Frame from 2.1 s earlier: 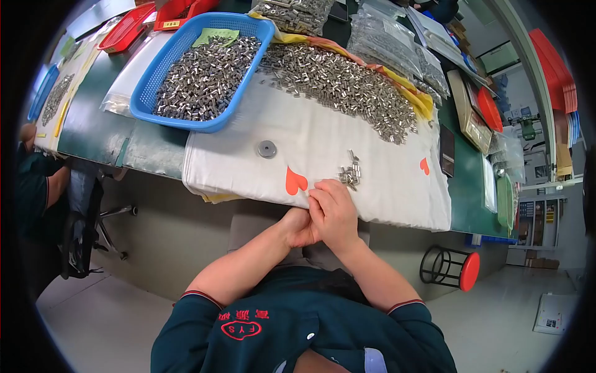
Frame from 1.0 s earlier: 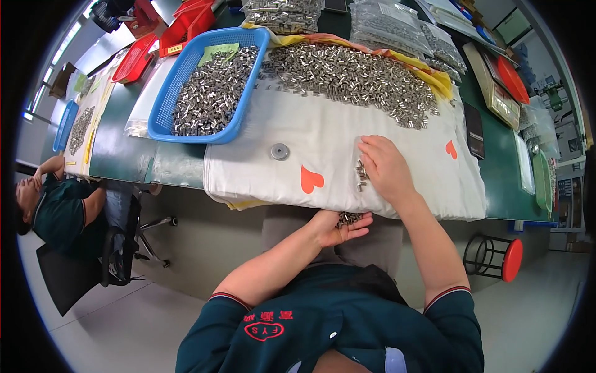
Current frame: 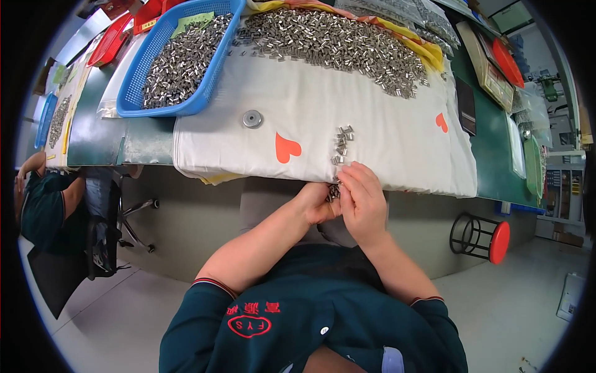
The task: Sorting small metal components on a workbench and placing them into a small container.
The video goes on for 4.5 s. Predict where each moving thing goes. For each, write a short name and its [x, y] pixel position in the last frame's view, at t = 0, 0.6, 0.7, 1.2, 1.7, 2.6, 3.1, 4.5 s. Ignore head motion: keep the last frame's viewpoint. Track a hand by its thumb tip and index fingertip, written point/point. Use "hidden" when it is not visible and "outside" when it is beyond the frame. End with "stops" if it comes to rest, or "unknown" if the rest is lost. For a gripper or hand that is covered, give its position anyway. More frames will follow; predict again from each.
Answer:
handful of small metal sleeves: [333, 192] [337, 197] [322, 209] [180, 58] hidden hidden hidden hidden
left hand: [335, 167]/[353, 172] [341, 180]/[352, 187] [325, 191]/[334, 197] [167, 42]/[176, 36] [196, 33]/[194, 30] [329, 208]/[337, 212] [341, 187]/[351, 191] [333, 168]/[351, 171]
right hand: [344, 187]/[343, 174] [371, 199]/[366, 190] [388, 184]/[384, 173] [420, 138]/[418, 127] [418, 136]/[415, 126] [332, 122]/[336, 106] [332, 138]/[333, 127] [330, 170]/[328, 161]

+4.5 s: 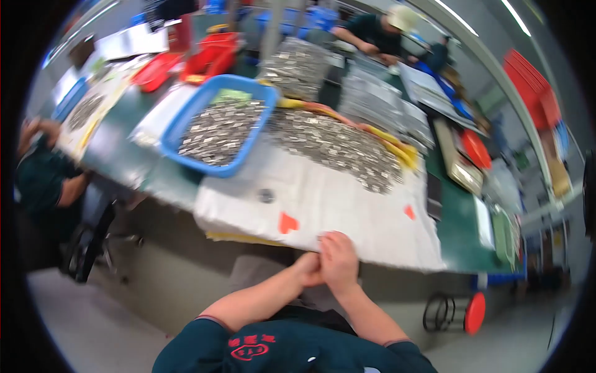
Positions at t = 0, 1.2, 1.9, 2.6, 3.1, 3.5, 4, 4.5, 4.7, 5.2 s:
round metal ring gauge: [266, 196] [266, 196] [266, 196] [266, 196] [266, 196] [270, 197] [275, 198] [370, 194] [355, 187] [351, 182]
left hand: [325, 247]/[339, 251] [336, 250]/[353, 256] [297, 220]/[293, 243] [247, 120]/[246, 118] [271, 126]/[273, 122] [287, 197]/[290, 193] [269, 202]/[273, 197] [363, 199]/[370, 196] [348, 190]/[354, 187] [346, 184]/[354, 181]
right hand: [324, 246]/[324, 239] [328, 266]/[329, 253] [391, 245]/[392, 237] [384, 240]/[384, 233] [386, 235]/[385, 229] [388, 237]/[387, 230] [385, 227]/[387, 217] [373, 188]/[375, 183] [358, 178]/[358, 175] [349, 192]/[350, 190]

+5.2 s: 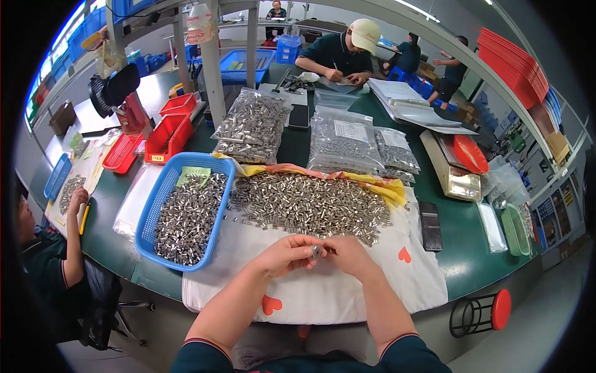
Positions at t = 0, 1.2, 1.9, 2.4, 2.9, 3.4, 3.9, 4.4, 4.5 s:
round metal ring gauge: [317, 252] [320, 244] [318, 247] [316, 241] [318, 248] [319, 253] [326, 270] [325, 266] [320, 254]
small metal sleeve: hidden hidden hidden hidden [322, 247] [323, 252] [319, 270] [314, 287] [314, 287]
left hand: [313, 251]/[323, 244] [316, 250]/[321, 236] [314, 251]/[321, 238] [313, 246]/[317, 232] [316, 253]/[320, 239] [317, 260]/[322, 245] [322, 279]/[327, 266] [321, 275]/[326, 260] [319, 265]/[322, 249]
right hand: [323, 252]/[324, 248] [329, 246]/[328, 242] [337, 240]/[334, 236] [329, 246]/[328, 241] [329, 249]/[327, 246] [330, 253]/[330, 249] [346, 247]/[348, 243] [345, 247]/[346, 245] [341, 247]/[341, 245]

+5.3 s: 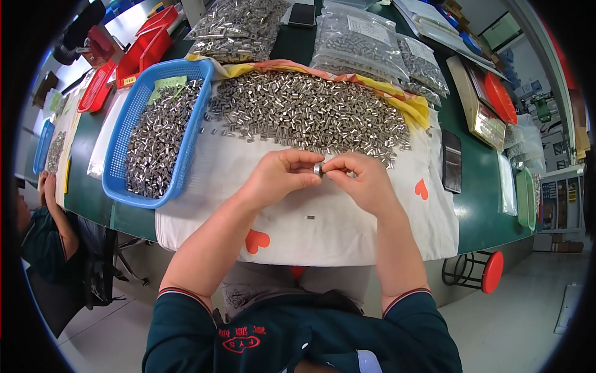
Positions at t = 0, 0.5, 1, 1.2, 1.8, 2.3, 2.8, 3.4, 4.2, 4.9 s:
round metal ring gauge: [319, 170] [324, 190] [319, 172] [316, 168] [320, 171] [318, 172] [321, 183] [324, 183] [320, 165] [319, 171]
small metal sleeve: [324, 170] [313, 193] [302, 216] stops
small metal sleeve: hidden hidden hidden hidden [325, 171] [322, 174] [316, 197] [308, 225] stops
small metal sleeve: hidden hidden hidden hidden hidden hidden hidden [336, 160] [325, 166] [324, 172]
left hand: [316, 180]/[320, 161] [320, 200]/[327, 183] [318, 183]/[323, 165] [315, 178]/[319, 160] [318, 182]/[321, 163] [316, 181]/[319, 163] [319, 195]/[325, 177] [321, 196]/[328, 178] [318, 175]/[322, 156] [318, 182]/[323, 162]
right hand: [332, 174]/[331, 168] [362, 178]/[365, 173] [350, 172]/[351, 169] [349, 168]/[349, 165] [329, 177]/[331, 172] [328, 176]/[328, 173] [339, 171]/[339, 162] [342, 161]/[342, 158] [331, 170]/[330, 165] [332, 174]/[332, 170]

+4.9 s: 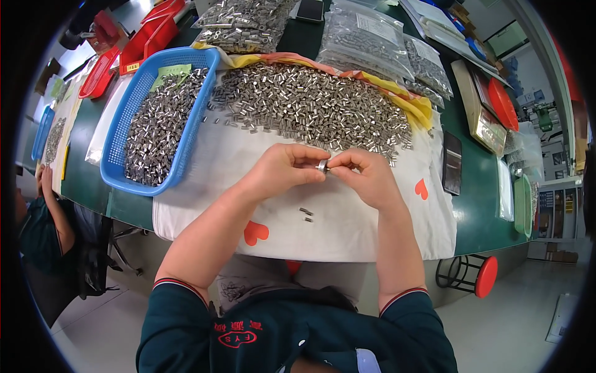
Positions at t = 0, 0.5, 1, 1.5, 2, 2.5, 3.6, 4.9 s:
round metal ring gauge: [322, 166] [331, 202] [325, 172] [322, 160] [324, 180] [327, 177] [322, 170] [322, 162]
small metal sleeve: [328, 167] [317, 188] [307, 209] stops
small metal sleeve: hidden [330, 153] [328, 156] [326, 160] [321, 184] [316, 207] stops
small metal sleeve: hidden hidden hidden hidden hidden [335, 151] [328, 169] [318, 217]
left hand: [321, 176]/[326, 157] [323, 212]/[335, 193] [322, 185]/[332, 166] [319, 170]/[325, 152] [321, 189]/[329, 171] [322, 190]/[330, 172] [321, 179]/[327, 161] [320, 171]/[326, 154]
right hand: [335, 170]/[335, 165] [334, 157]/[335, 151] [336, 160]/[335, 154] [331, 167]/[330, 161] [343, 164]/[341, 157] [340, 156]/[340, 153] [335, 170]/[333, 164] [331, 169]/[330, 164]

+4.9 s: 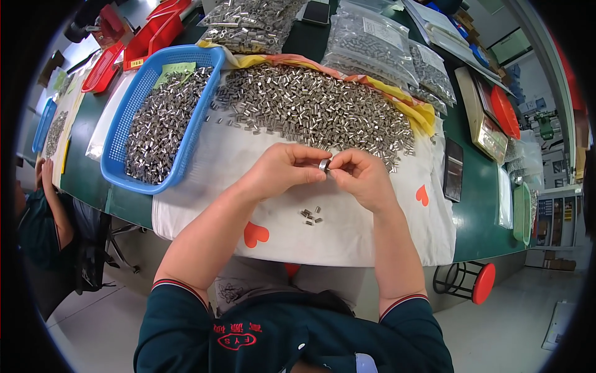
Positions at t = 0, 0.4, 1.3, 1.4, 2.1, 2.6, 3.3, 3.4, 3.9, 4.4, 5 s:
round metal ring gauge: [324, 165] [326, 172] [329, 201] [326, 196] [324, 162] [324, 170] [324, 166] [322, 161] [323, 161] [330, 186] [324, 160]
small metal sleeve: [330, 165] [334, 167] hidden hidden [319, 204] stops
small metal sleeve: hidden hidden [334, 153] [341, 155] [328, 164] [330, 170] [280, 213] stops
small metal sleeve: hidden hidden hidden hidden hidden hidden hidden [335, 157] [326, 163] [321, 181] [315, 201]
small metal sleeve: hidden hidden hidden hidden hidden hidden hidden hidden hidden [348, 150] [334, 161]
left hand: [322, 175]/[328, 157] [322, 180]/[330, 162] [323, 211]/[334, 195] [322, 202]/[331, 185] [321, 172]/[323, 155] [322, 177]/[326, 162] [322, 177]/[327, 158] [322, 170]/[325, 153] [321, 171]/[323, 153] [325, 197]/[331, 179] [321, 170]/[325, 152]
right hand: [333, 173]/[332, 168] [333, 175]/[334, 165] [341, 158]/[340, 155] [343, 160]/[343, 157] [331, 171]/[332, 166] [334, 174]/[335, 165] [339, 160]/[338, 156] [338, 162]/[337, 158] [334, 169]/[335, 163] [352, 155]/[352, 150] [340, 165]/[339, 160]

